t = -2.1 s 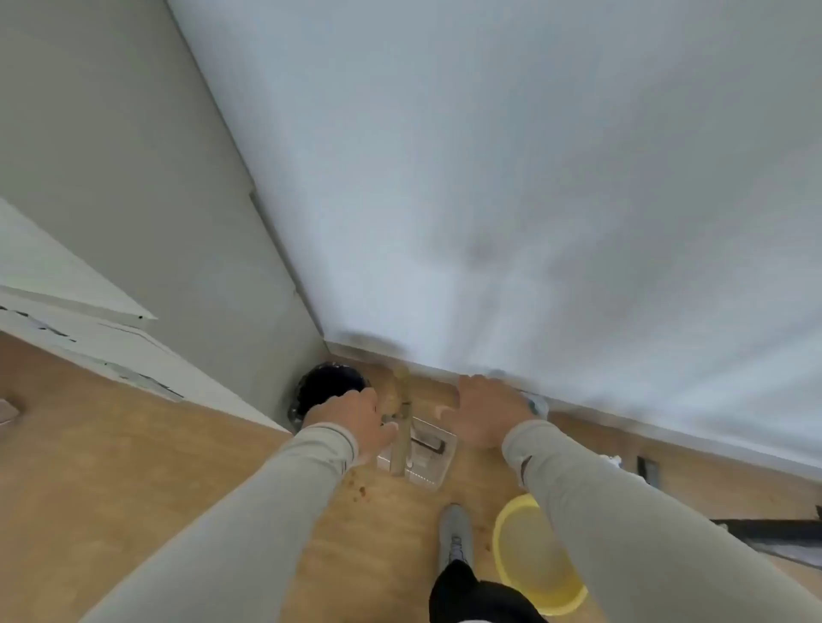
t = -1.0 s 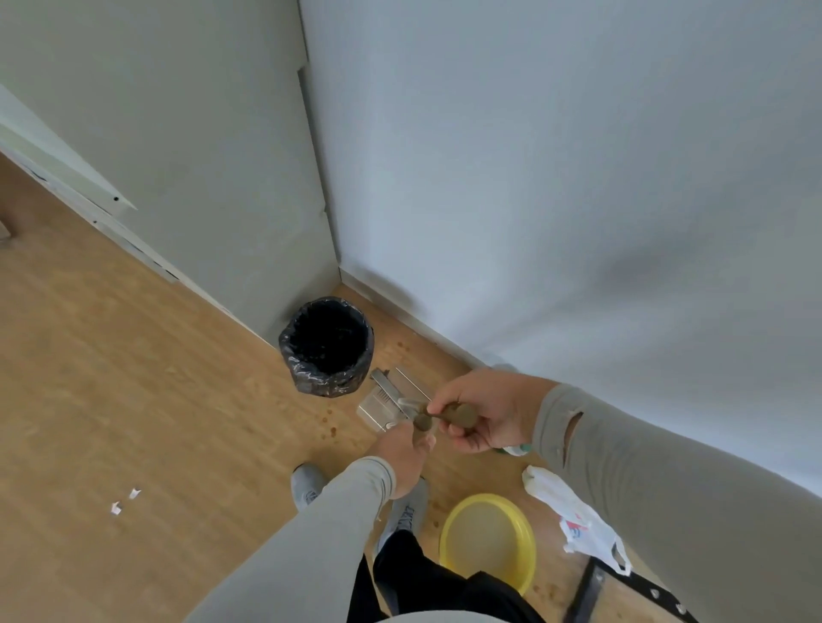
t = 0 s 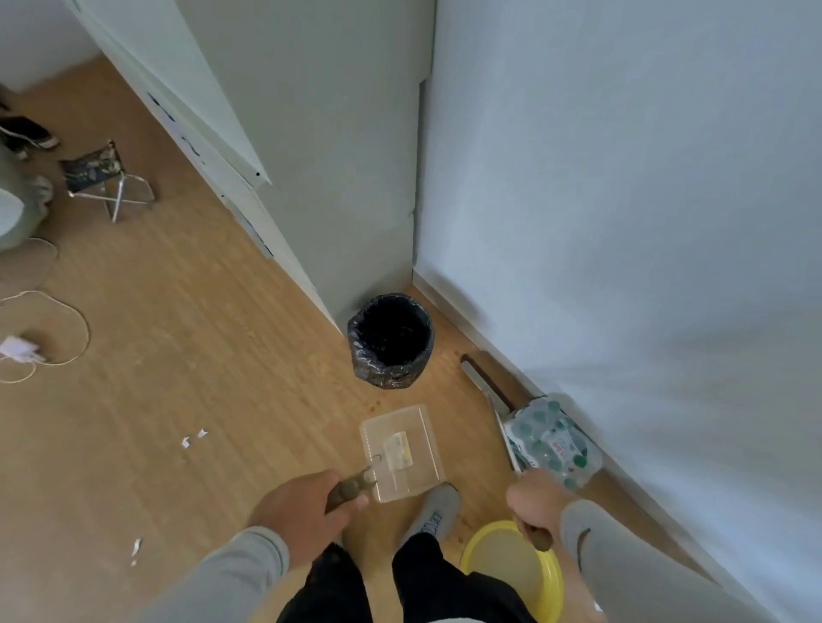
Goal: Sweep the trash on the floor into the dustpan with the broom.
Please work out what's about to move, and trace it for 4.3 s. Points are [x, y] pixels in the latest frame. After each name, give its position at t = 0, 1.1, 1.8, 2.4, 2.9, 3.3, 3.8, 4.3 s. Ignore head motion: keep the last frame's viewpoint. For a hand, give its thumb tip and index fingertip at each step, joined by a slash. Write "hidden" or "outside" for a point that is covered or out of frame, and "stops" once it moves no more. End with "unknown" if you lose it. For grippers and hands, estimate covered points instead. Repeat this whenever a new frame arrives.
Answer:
long-handled broom: [506, 437] [293, 561] [245, 606] outside outside outside outside [42, 493]
clear plastic dustpan with handle: [399, 452] [166, 602] outside outside outside outside outside outside
left hand: [363, 492]/[329, 510] outside outside outside outside outside outside outside
right hand: [528, 508]/[522, 520] outside/[362, 587] [336, 593]/[335, 542] outside/[313, 620] outside outside [78, 470]/[92, 474] [120, 467]/[147, 467]

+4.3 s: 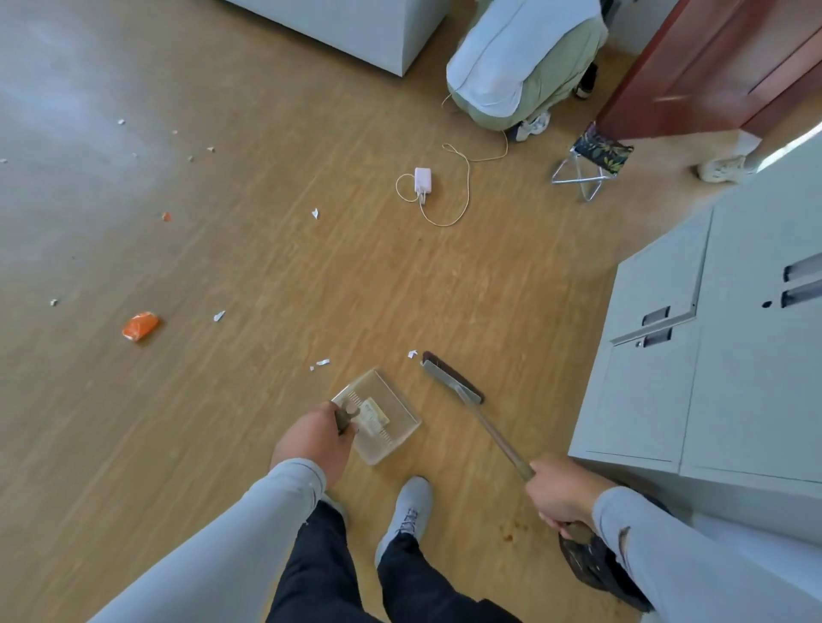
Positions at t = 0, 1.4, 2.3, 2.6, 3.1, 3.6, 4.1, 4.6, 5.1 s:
long-handled broom: [491, 429] [479, 408] [459, 395] [415, 374] [352, 398] [308, 354] [324, 366] [287, 386] [302, 386]
clear plastic dustpan with handle: [375, 416] [365, 401] [350, 422] [288, 440] [176, 469] [186, 441] [183, 435] stops
narrow white paper scrap: [322, 362] [322, 362] [322, 362] [322, 362] [322, 362] [322, 362] [215, 394] stops
tiny white paper bit: [312, 367] [312, 367] [312, 367] [312, 367] [312, 367] [312, 367] [198, 374] [202, 375] [205, 376]
left hand: [348, 419]/[336, 425] [346, 400]/[335, 404] [307, 423]/[298, 435] [241, 459]/[228, 476] [130, 489]/[115, 510] [148, 462]/[133, 479] [146, 452]/[137, 461] stops
right hand: [550, 499]/[536, 499] [572, 439]/[558, 419] [534, 435]/[523, 427] [469, 414]/[466, 416] [397, 424]/[404, 427] [358, 382]/[357, 383] [384, 375]/[385, 359] [346, 407]/[349, 412] [347, 407]/[349, 406]

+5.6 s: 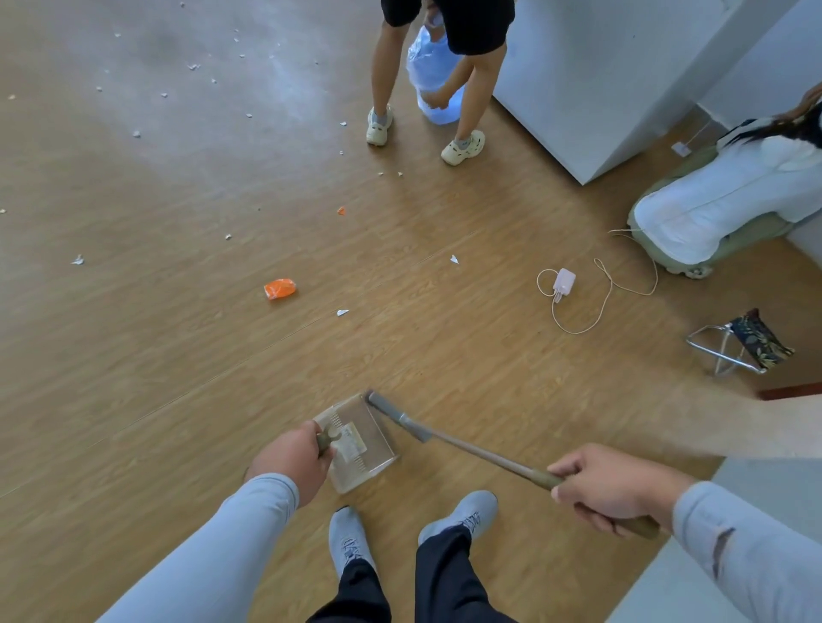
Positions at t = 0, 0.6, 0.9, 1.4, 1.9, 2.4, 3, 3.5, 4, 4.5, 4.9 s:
long-handled broom: [478, 451] [459, 463] [485, 436] [454, 465] [452, 410] [421, 337] [431, 318] [419, 263] [384, 279] [396, 265] [396, 281]
clear plastic dustpan with handle: [353, 442] [352, 440] [353, 441] [343, 447] [316, 442] [304, 367] [316, 325] [308, 311] [300, 306] stops
left hand: [329, 441]/[315, 444] [328, 437]/[314, 442] [329, 437]/[315, 440] [324, 441]/[312, 441] [270, 440]/[261, 440] [270, 371]/[256, 378] [275, 336]/[259, 338] [272, 322]/[261, 327] [277, 307]/[264, 311] [275, 302]/[265, 307] [275, 308]/[264, 314]
right hand: [561, 496]/[547, 488] [542, 503]/[530, 486] [553, 487]/[539, 474] [549, 503]/[538, 486] [510, 454]/[498, 443] [480, 363]/[471, 367] [492, 328]/[474, 329] [479, 272]/[464, 278] [438, 292]/[433, 300] [441, 282]/[433, 284] [465, 272]/[450, 273]

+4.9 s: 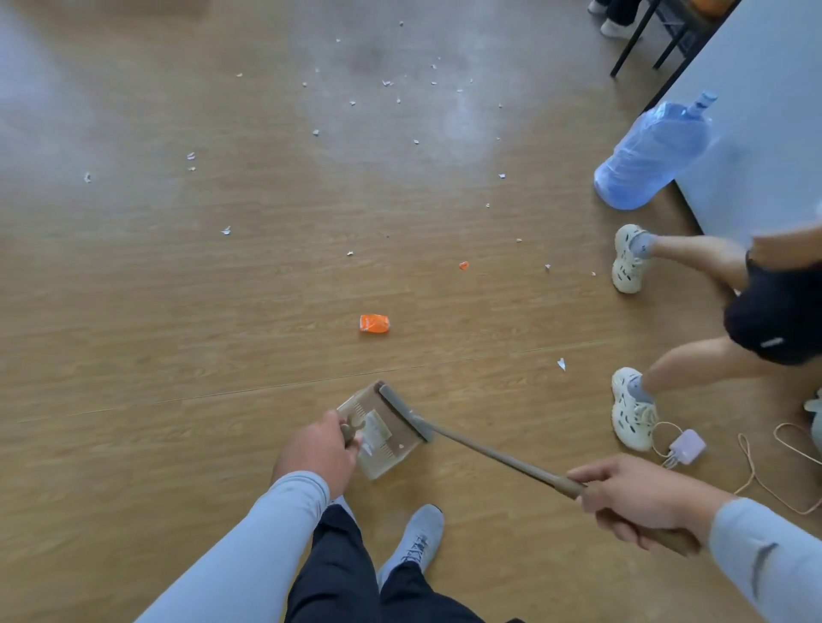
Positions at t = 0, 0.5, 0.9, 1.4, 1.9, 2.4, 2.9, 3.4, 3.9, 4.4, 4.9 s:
long-handled broom: [498, 457] [546, 431] [622, 431] [749, 405] [745, 359] [711, 374] [693, 358] [760, 311] [757, 220] [717, 189] [715, 201]
clear plastic dustpan with handle: [379, 430] [390, 413] [463, 362] [606, 339] [622, 316] [617, 313] [615, 305] [614, 279] [628, 212] [641, 198] [626, 195]
left hand: [356, 429]/[342, 427] [367, 407]/[363, 388] [441, 351]/[434, 349] [583, 319]/[568, 316] [608, 305]/[591, 301] [600, 297]/[586, 293] [601, 292]/[590, 290] [606, 260]/[595, 261] [613, 201]/[603, 202] [632, 191]/[614, 192] [618, 192]/[602, 191]
right hand: [594, 510]/[571, 483] [618, 518]/[602, 478] [681, 517]/[674, 490] [793, 470]/[794, 470] [780, 409]/[774, 410] [797, 433]/[772, 427] [748, 408]/[725, 406] outside/[814, 363] [815, 261]/[803, 255] [748, 207]/[736, 218] [802, 205]/[772, 210]

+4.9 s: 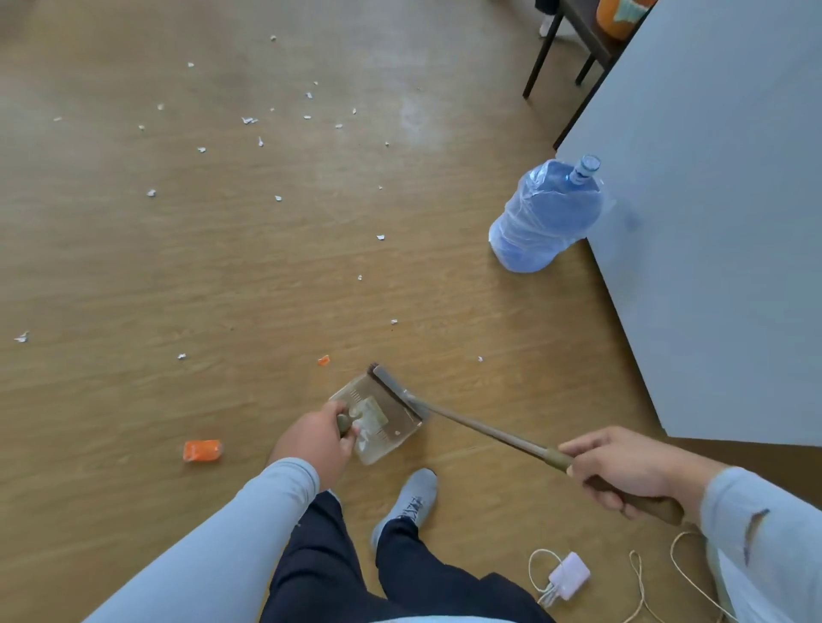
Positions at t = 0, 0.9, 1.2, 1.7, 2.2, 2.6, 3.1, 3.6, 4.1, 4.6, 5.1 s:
long-handled broom: [488, 432] [579, 392] [564, 399] [556, 412] [520, 435] [483, 400] [338, 373] [285, 413] [285, 406] [363, 372] [435, 301]
clear plastic dustpan with handle: [375, 415] [427, 391] [435, 386] [428, 383] [417, 391] [361, 409] [233, 413] [194, 414] [182, 414] [215, 398] [309, 325]
small orange scrap: [324, 361] [324, 361] [324, 361] [324, 361] [324, 361] [324, 361] [324, 361] [300, 397] [276, 435] [283, 432] [336, 379]
left hand: [354, 421]/[346, 405] [405, 391]/[393, 388] [417, 382]/[406, 378] [413, 379]/[403, 373] [406, 384]/[396, 379] [307, 427]/[300, 411] [185, 424]/[179, 413] [158, 413]/[155, 410] [149, 420]/[153, 406] [166, 394]/[165, 383] [268, 323]/[262, 316]
right hand: [581, 478]/[560, 453] [643, 454]/[624, 447] [603, 455]/[592, 460] [646, 493]/[617, 455] [630, 519]/[598, 478] [564, 462]/[541, 427] [385, 413]/[372, 405] [351, 447]/[353, 423] [328, 452]/[329, 455] [435, 420]/[432, 397] [469, 343]/[466, 344]

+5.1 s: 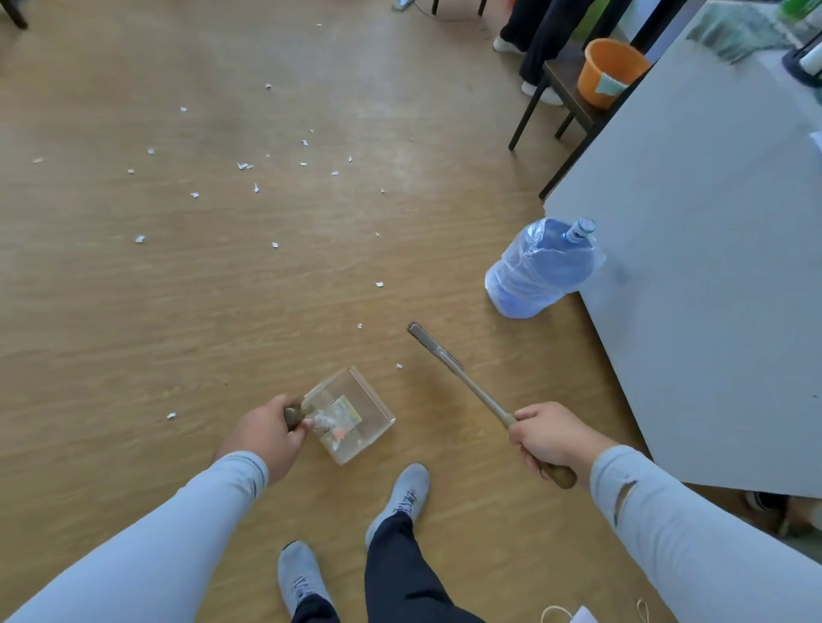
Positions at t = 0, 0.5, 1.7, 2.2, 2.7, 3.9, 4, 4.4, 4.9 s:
long-handled broom: [479, 392] [452, 411] [477, 357] [426, 294] [387, 298] [393, 278] [405, 269] [421, 236] [425, 195]
clear plastic dustpan with handle: [347, 415] [354, 395] [349, 366] [296, 305] [289, 284] [279, 283] [280, 280] [300, 245] [334, 215]
small orange scrap: [338, 434] [340, 433] [340, 431] [320, 388] [307, 374] [307, 375] [307, 372] [317, 351] [332, 335]
left hand: [307, 417]/[297, 407] [330, 386]/[321, 386] [322, 371]/[314, 365] [268, 296]/[260, 297] [266, 275]/[260, 274] [260, 274]/[254, 272] [258, 269]/[253, 268] [279, 239]/[271, 238] [313, 206]/[306, 207]
right hand: [521, 441]/[512, 436] [510, 455]/[490, 435] [547, 400]/[524, 379] [473, 326]/[477, 314] [414, 334]/[407, 343] [447, 305]/[446, 295] [450, 297]/[450, 287] [458, 256]/[457, 255] [457, 218]/[448, 231]

